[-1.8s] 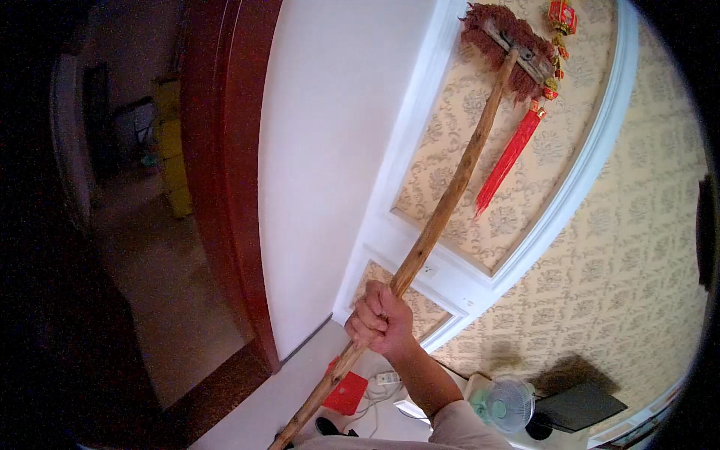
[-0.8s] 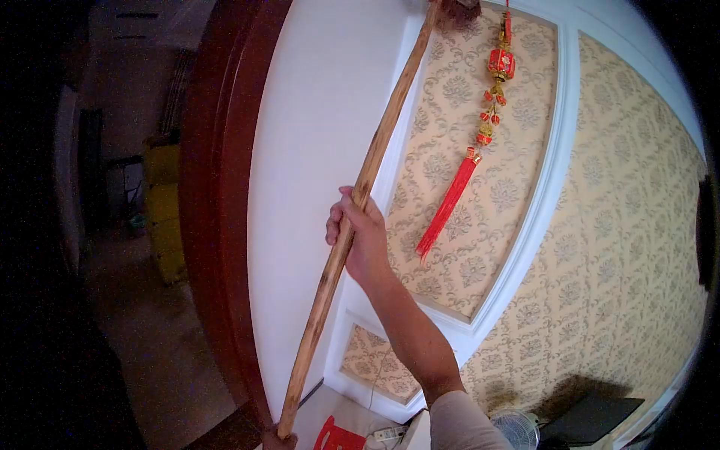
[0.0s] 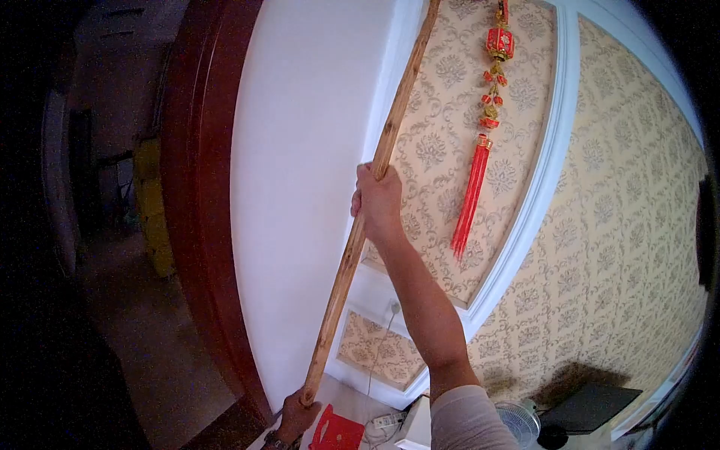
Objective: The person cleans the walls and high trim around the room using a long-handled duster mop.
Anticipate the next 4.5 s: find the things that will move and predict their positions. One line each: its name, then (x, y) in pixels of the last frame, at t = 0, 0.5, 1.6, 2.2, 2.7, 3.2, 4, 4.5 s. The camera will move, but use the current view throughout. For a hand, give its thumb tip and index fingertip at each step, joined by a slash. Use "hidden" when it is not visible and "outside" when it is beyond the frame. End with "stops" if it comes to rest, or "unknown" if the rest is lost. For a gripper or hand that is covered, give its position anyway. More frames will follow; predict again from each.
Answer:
long wooden-handled duster mop: (384, 155) (397, 183) hidden hidden (490, 208) (508, 185) (508, 175) (521, 182)
left hand: (322, 403)/(315, 403) (312, 438)/(305, 430) unknown
right hand: (363, 166)/(367, 173) (376, 202)/(378, 209) unknown

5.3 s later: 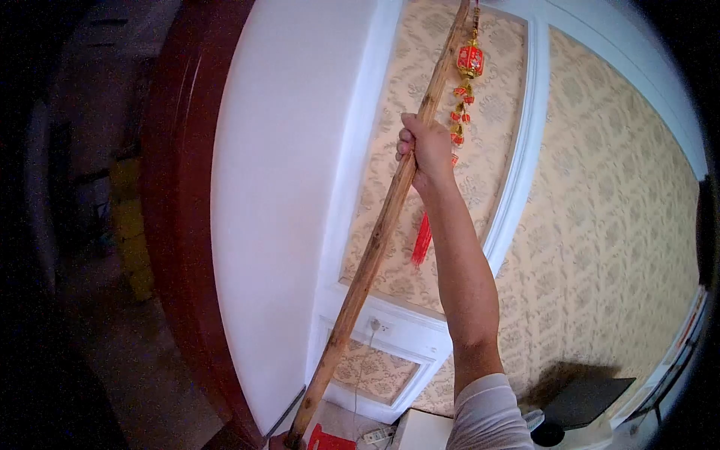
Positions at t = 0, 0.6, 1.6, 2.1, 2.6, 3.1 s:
long wooden-handled duster mop: (403, 178) (376, 176) (380, 173) (362, 182) (407, 189) (451, 214)
left hand: (306, 440)/(301, 440) (287, 437)/(280, 434) (292, 430)/(287, 429) (311, 436)/(303, 431) outside outside
right hand: (407, 116)/(410, 122) (378, 121)/(383, 127) (385, 115)/(387, 121) (366, 119)/(367, 125) (409, 131)/(411, 136) (461, 151)/(462, 159)

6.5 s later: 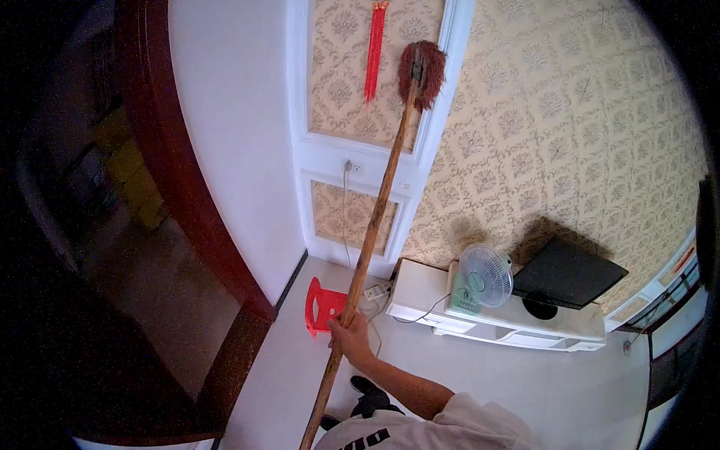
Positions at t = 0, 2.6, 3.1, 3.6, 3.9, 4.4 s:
long wooden-handled duster mop: (377, 219) hidden hidden (480, 39) (488, 16) (479, 20)

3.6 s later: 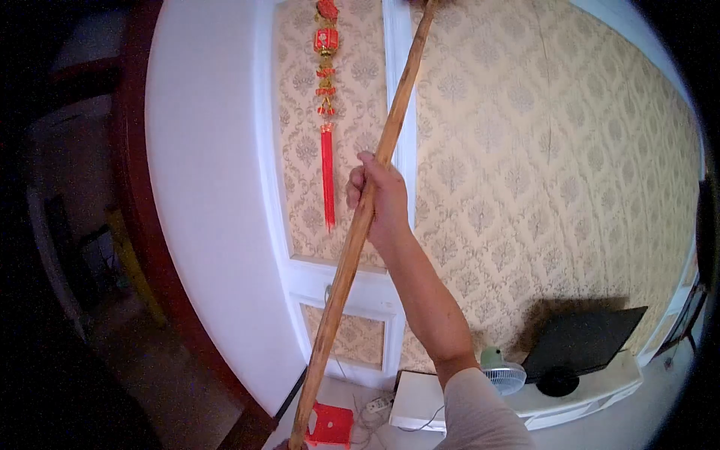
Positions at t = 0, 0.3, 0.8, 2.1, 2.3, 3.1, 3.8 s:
long wooden-handled duster mop: (384, 155) (382, 127) (373, 136) (343, 145) (338, 152) (254, 42) hidden
left hand: (299, 435)/(300, 440) (315, 391)/(313, 395) (318, 396)/(316, 400) (331, 413)/(329, 412) (329, 418)/(328, 417) (300, 430)/(298, 432) (203, 321)/(229, 341)
right hand: (370, 149)/(364, 151) (360, 135)/(363, 136) (349, 146)/(354, 149) (333, 91)/(341, 87) (327, 100)/(336, 96) (193, 96)/(217, 73) unknown

